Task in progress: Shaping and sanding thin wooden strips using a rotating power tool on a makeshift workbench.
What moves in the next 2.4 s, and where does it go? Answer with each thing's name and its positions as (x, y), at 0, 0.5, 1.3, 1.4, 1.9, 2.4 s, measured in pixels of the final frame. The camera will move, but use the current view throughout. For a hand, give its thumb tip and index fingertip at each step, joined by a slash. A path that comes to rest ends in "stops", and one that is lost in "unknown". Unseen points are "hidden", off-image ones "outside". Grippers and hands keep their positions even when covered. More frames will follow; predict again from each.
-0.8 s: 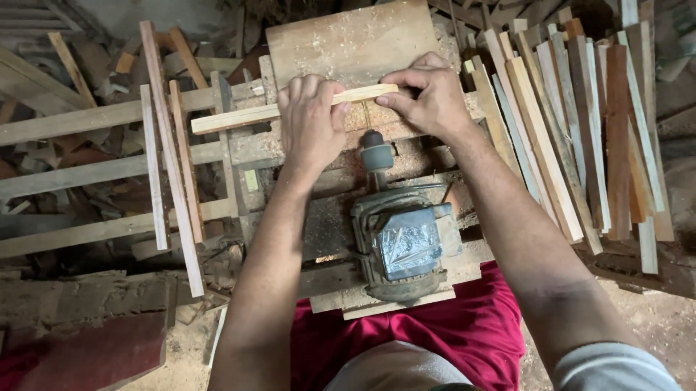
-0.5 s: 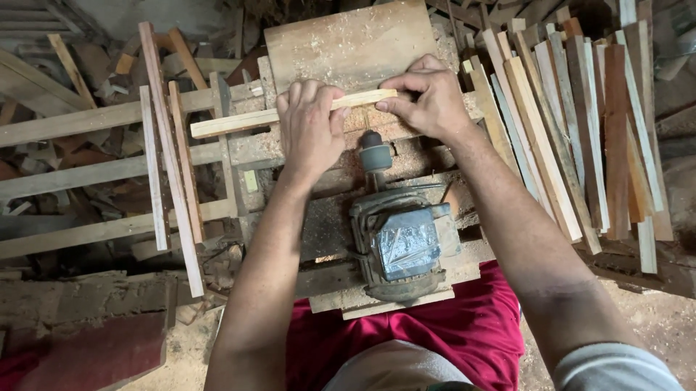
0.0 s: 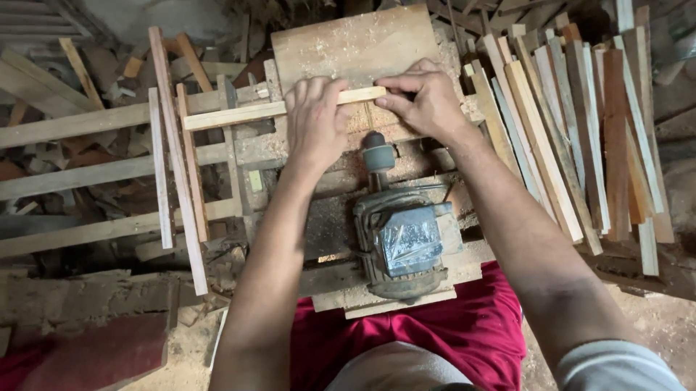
pale yellow wooden strip: (285, 108) (282, 112) (281, 115) (280, 114) (238, 129) (177, 162)
left hand: (344, 109)/(345, 82) (344, 109)/(344, 91) (346, 111)/(345, 98) (346, 108)/(345, 97) (249, 120)/(242, 118) (199, 194)/(182, 196)
right hand: (378, 103)/(378, 81) (375, 105)/(376, 83) (376, 109)/(376, 88) (375, 108)/(374, 89) (261, 90)/(278, 117) (166, 136)/(174, 135)

